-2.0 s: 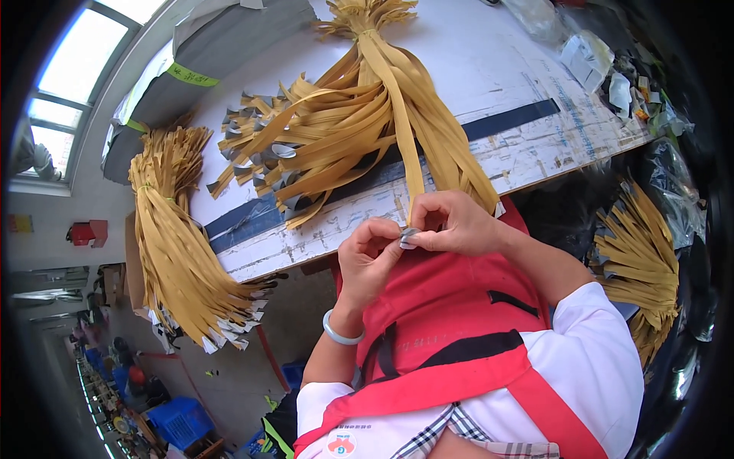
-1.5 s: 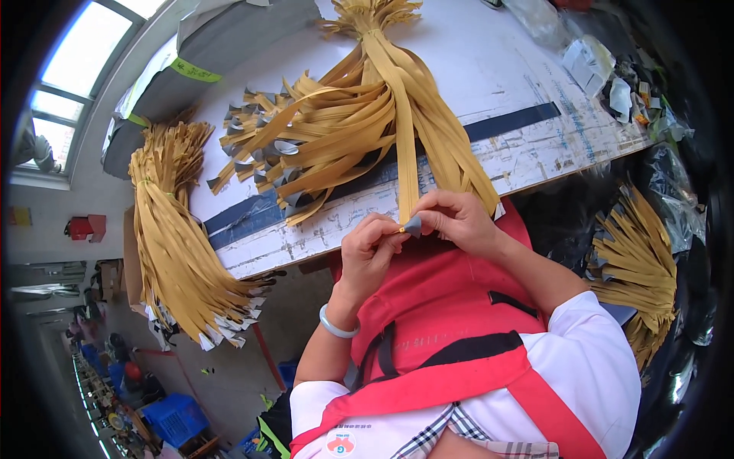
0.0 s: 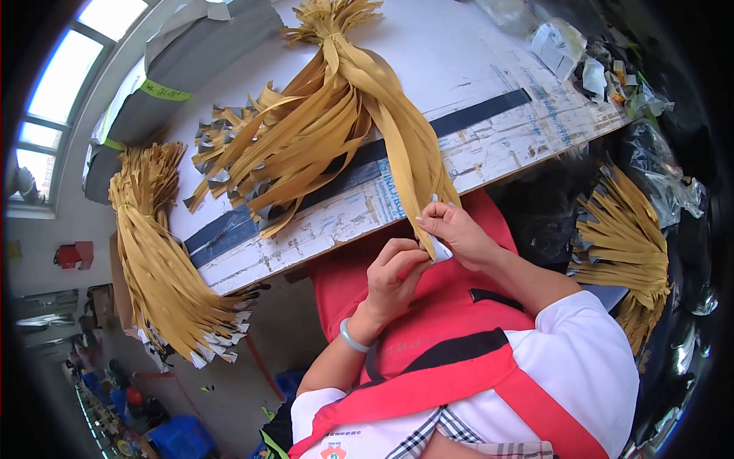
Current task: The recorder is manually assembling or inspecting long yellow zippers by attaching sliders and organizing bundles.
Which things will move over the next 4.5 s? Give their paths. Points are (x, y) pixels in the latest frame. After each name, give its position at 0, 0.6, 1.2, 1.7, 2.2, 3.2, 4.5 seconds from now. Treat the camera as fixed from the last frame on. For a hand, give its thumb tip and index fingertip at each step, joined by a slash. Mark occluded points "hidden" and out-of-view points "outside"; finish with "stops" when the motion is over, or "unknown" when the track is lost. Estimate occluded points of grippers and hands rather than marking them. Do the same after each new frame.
yellow zipper with grey end tab: (398, 161) (382, 161) (383, 167) (383, 167) (371, 153) (371, 142) hidden
left hand: (426, 264)/(426, 252) (393, 253)/(392, 252) (404, 247)/(409, 248) (395, 254)/(396, 247) (394, 252)/(390, 248) (336, 240)/(332, 242) (404, 225)/(403, 219)
right hand: (419, 219)/(421, 222) (404, 258)/(406, 251) (422, 239)/(423, 235) (413, 267)/(410, 263) (400, 249)/(402, 242) (418, 220)/(422, 223) (419, 221)/(418, 222)

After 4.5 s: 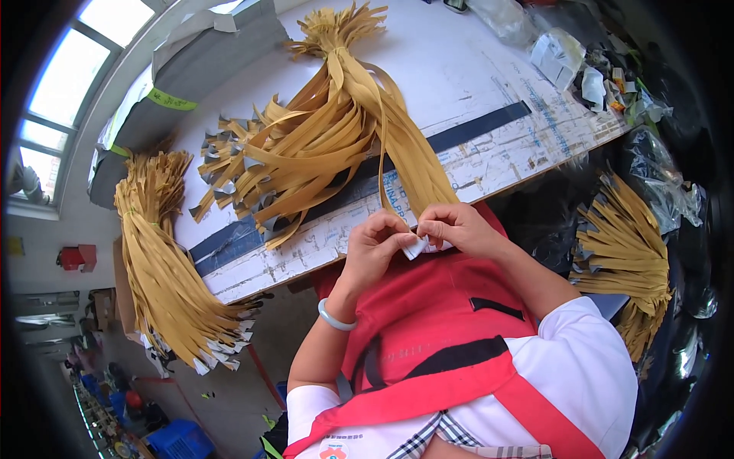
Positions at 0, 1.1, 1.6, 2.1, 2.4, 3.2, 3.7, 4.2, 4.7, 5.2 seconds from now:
yellow zipper with grey end tab: (382, 155) (373, 135) (369, 141) (360, 137) (365, 141) (378, 150) (272, 127) stops
left hand: (406, 236)/(405, 230) (391, 216)/(394, 209) (396, 223)/(386, 214) (388, 240)/(385, 236) (373, 242)/(369, 240) (381, 243)/(371, 244) (291, 243)/(290, 237) (416, 259)/(411, 248) (399, 257)/(396, 255) (402, 253)/(400, 249)
right hand: (421, 232)/(421, 233) (407, 214)/(409, 210) (403, 209)/(408, 201) (396, 237)/(397, 228) (378, 237)/(386, 234) (385, 225)/(393, 229) (458, 229)/(466, 225) (433, 233)/(431, 241) (407, 256)/(403, 240) (421, 254)/(421, 248)

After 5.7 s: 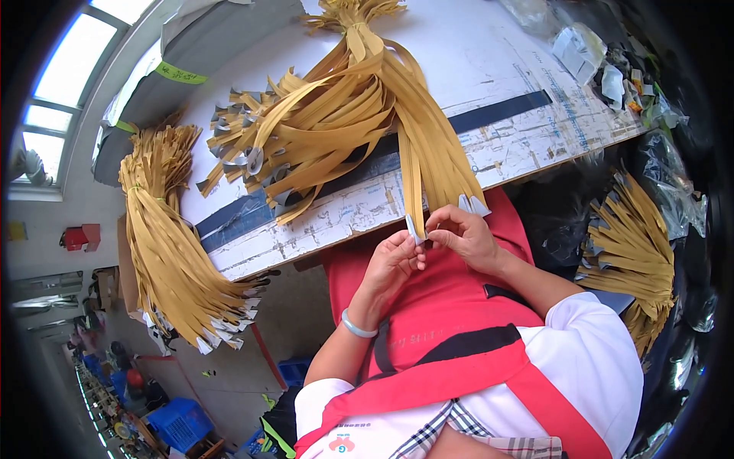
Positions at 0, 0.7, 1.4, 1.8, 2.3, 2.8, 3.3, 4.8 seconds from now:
yellow zipper with grey end tab: (407, 147) (407, 147) (406, 139) (402, 137) (403, 136) (394, 132) hidden hidden
yellow zipper with grey end tab: hidden hidden hidden hidden hidden hidden (415, 141) (396, 131)
left hand: (410, 236)/(420, 239) (411, 236)/(418, 243) (419, 226)/(416, 215) (410, 211)/(404, 210) (401, 214)/(406, 201) (352, 197)/(350, 199) (419, 234)/(427, 225) (411, 224)/(406, 218)
right hand: (432, 236)/(427, 228) (426, 244)/(424, 229) (428, 211)/(429, 210) (419, 211)/(423, 206) (418, 207)/(417, 205) (427, 187)/(432, 194) (449, 222)/(451, 219) (422, 221)/(426, 219)

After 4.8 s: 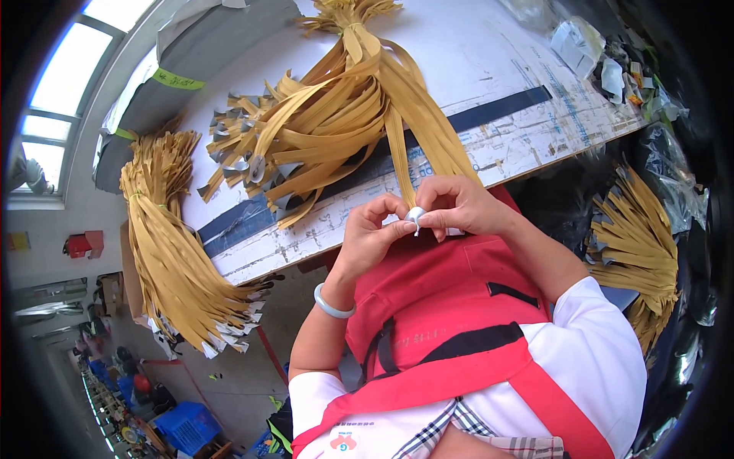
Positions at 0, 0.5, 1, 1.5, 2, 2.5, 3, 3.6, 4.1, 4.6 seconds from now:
yellow zipper with grey end tab: (395, 132) (397, 131) (377, 128) hidden hidden hidden hidden hidden hidden hidden
yellow zipper with grey end tab: hidden hidden hidden hidden (423, 136) (397, 135) (397, 131) (392, 134) hidden hidden
left hand: (412, 225)/(407, 220) (399, 208)/(398, 202) (322, 203)/(320, 204) (402, 235)/(406, 230) (429, 249)/(434, 241) (417, 239)/(414, 236) (399, 215)/(396, 216) (401, 224)/(396, 228) (351, 231)/(351, 225) (455, 245)/(460, 234)
right hand: (423, 222)/(427, 220) (416, 197)/(413, 192) (430, 180)/(435, 185) (476, 215)/(472, 211) (467, 232)/(466, 228) (425, 238)/(423, 232) (408, 206)/(413, 200) (406, 200)/(413, 204) (458, 227)/(466, 223) (461, 240)/(463, 232)

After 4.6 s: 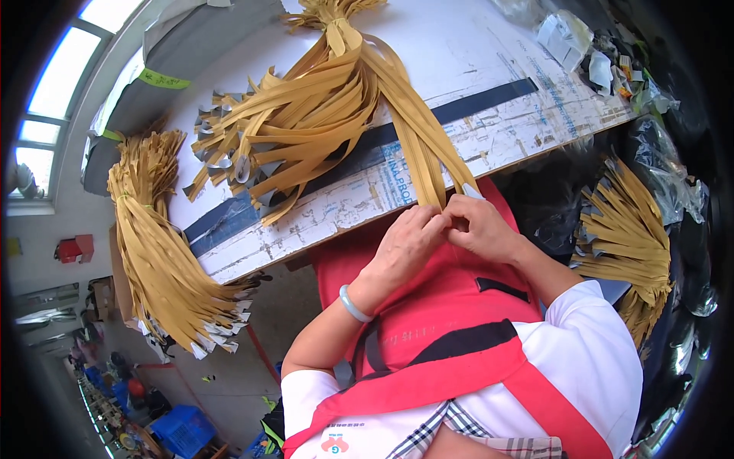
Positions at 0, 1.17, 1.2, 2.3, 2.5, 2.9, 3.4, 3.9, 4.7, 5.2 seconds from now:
yellow zipper with grey end tab: (406, 135) (389, 125) (388, 125) (361, 124) hidden hidden hidden hidden hidden hidden
yellow zipper with grey end tab: hidden hidden hidden (418, 134) (418, 134) (418, 134) (403, 131) (397, 117) (381, 115) (385, 115)
left hand: (440, 238)/(445, 227) (385, 222)/(383, 214) (387, 226)/(385, 216) (306, 207)/(300, 208) (243, 223)/(233, 216) (416, 238)/(420, 233) (433, 227)/(440, 212) (415, 220)/(409, 215) (401, 203)/(392, 202) (389, 201)/(389, 200)
right hand: (446, 233)/(448, 224) (399, 227)/(400, 222) (399, 225)/(399, 223) (427, 171)/(432, 181) (459, 196)/(464, 197) (474, 197)/(480, 193) (448, 211)/(448, 213) (425, 213)/(425, 202) (405, 198)/(412, 194) (408, 188)/(406, 191)

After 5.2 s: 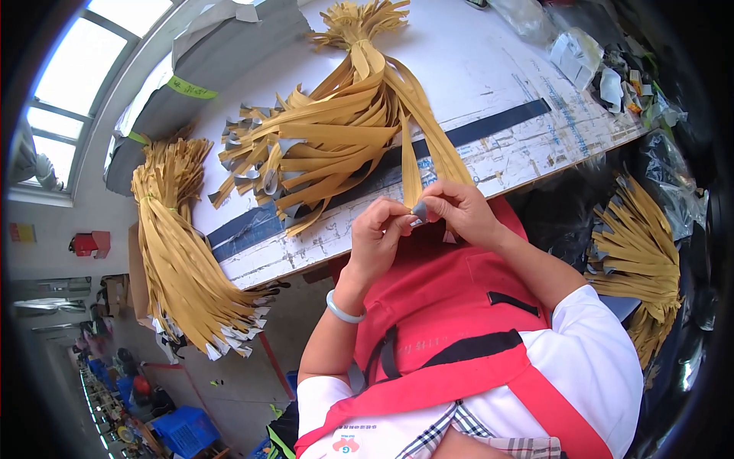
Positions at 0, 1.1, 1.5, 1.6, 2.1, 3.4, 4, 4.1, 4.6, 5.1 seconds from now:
yellow zipper with grey end tab: hidden (421, 146) (408, 146) (406, 147) (403, 151) (409, 143) (403, 147) (399, 150) (378, 155) (378, 155)
left hand: (409, 217)/(409, 216) (466, 256)/(474, 236) (447, 267)/(445, 252) (444, 267)/(439, 252) (422, 258)/(420, 255) (403, 235)/(397, 228) (407, 239)/(403, 240) (402, 244)/(396, 247) (318, 233)/(315, 228) (436, 261)/(446, 248)
right hand: (426, 206)/(424, 208) (481, 253)/(485, 248) (457, 263)/(463, 249) (453, 264)/(455, 247) (429, 257)/(432, 243) (409, 234)/(416, 233) (417, 229)/(424, 227) (428, 213)/(434, 217) (407, 296)/(393, 277) (448, 235)/(446, 239)

